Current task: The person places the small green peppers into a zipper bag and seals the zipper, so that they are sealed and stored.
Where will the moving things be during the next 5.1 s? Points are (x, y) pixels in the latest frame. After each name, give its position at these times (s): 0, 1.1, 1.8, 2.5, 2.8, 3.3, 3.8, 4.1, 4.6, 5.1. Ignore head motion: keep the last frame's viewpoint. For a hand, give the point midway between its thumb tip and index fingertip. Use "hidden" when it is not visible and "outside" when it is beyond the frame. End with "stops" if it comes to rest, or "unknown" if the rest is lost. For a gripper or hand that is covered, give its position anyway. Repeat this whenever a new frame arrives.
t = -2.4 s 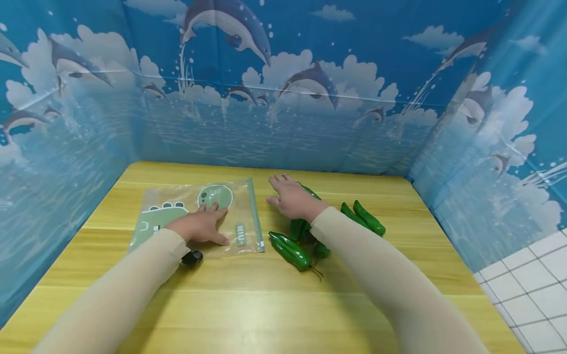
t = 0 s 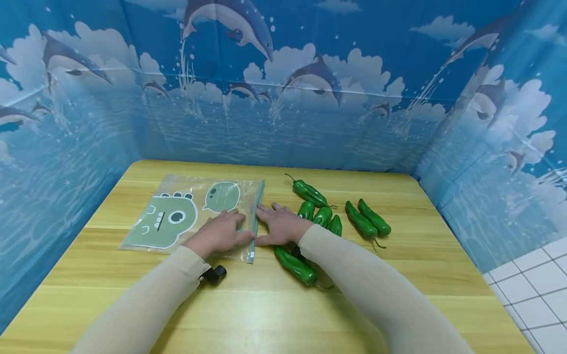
left hand: (258, 224) (255, 220) (254, 224) (253, 220) (251, 219) (244, 218) (243, 219) (240, 218) stops

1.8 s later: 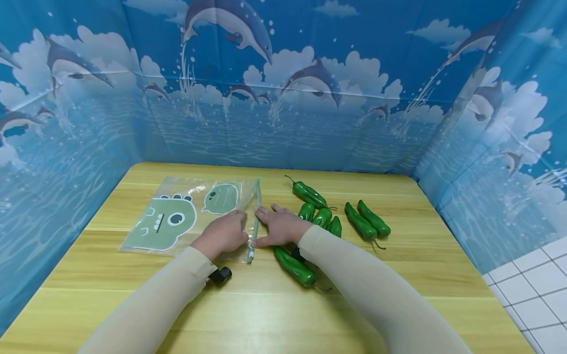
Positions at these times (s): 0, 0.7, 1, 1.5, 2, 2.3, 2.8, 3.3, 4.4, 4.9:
left hand: (254, 225) (253, 221) (251, 220) (244, 219) (243, 219) (240, 219) (237, 218) (237, 218) (240, 220) (242, 221)

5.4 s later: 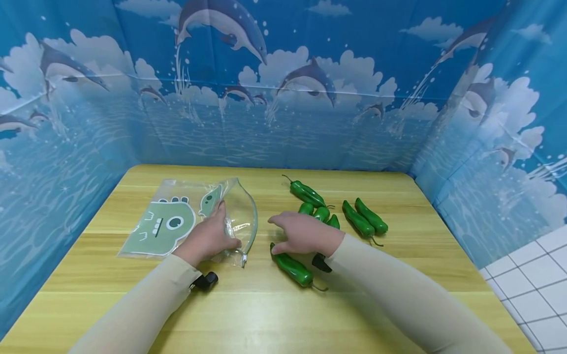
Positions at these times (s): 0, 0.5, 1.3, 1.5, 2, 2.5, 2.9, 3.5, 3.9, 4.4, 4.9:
clear zipper bag with green dinosaur print: (192, 219) (192, 219) (192, 219) (192, 219) (193, 219) (193, 218) (193, 218) (193, 218) (196, 219) (197, 220) (204, 217)
small green pepper: (291, 267) (287, 265) (283, 271) (283, 271) (283, 272) (278, 267) (273, 255) (265, 229) (258, 221) stops
left hand: (240, 221) (240, 221) (241, 222) (241, 222) (242, 223) (242, 223) (242, 223) (242, 224) (244, 222) (247, 222) (252, 224)
right hand: (279, 236) (297, 266) (297, 272) (297, 272) (296, 272) (292, 267) (287, 254) (278, 229) (272, 221) stops

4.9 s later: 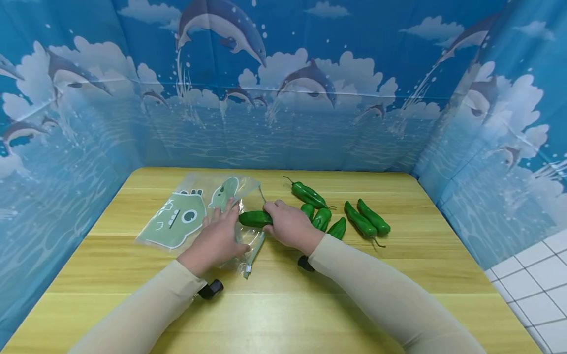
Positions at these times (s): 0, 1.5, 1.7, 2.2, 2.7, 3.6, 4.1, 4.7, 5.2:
clear zipper bag with green dinosaur print: (205, 217) (200, 222) (202, 221) (201, 220) (200, 220) (199, 223) stops
small green pepper: (259, 219) (246, 226) (246, 224) (244, 225) (241, 230) (240, 233) (240, 233) (242, 232) hidden
right hand: (273, 222) (266, 223) (266, 221) (264, 222) (260, 226) (254, 230) (254, 229) (264, 228) (259, 235)

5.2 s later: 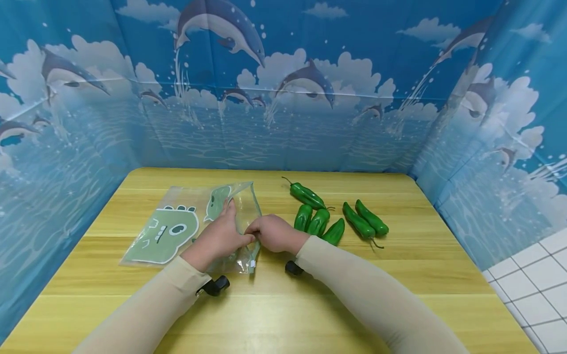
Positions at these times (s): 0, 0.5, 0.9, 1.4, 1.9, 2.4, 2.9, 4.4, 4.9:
small green pepper: (372, 219) (372, 219) (372, 219) (372, 219) (372, 219) (371, 218) (367, 215) (370, 209) (330, 193)
small green pepper: (333, 234) (333, 234) (333, 234) (333, 234) (346, 232) (344, 225) stops
left hand: (252, 216) (252, 216) (250, 214) (249, 219) (247, 220) (250, 222) (250, 224) (246, 226) (250, 224)
right hand: (257, 236) (260, 235) (258, 237) (265, 234) (321, 198) (368, 207) (375, 217) (378, 210) (338, 197)

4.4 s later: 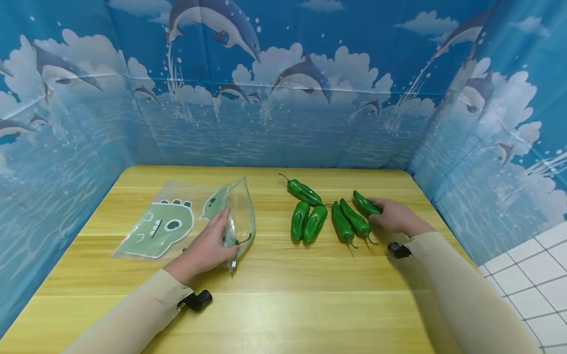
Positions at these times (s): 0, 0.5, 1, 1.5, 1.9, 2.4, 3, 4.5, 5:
clear zipper bag with green dinosaur print: (189, 223) (196, 221) stops
small green pepper: (368, 206) (327, 191) (272, 211) (262, 217) (259, 222) (253, 224) (248, 230) stops
right hand: (376, 207) (335, 194) (283, 214) (273, 218) (267, 223) (264, 224) (261, 225) (257, 230) (260, 231)

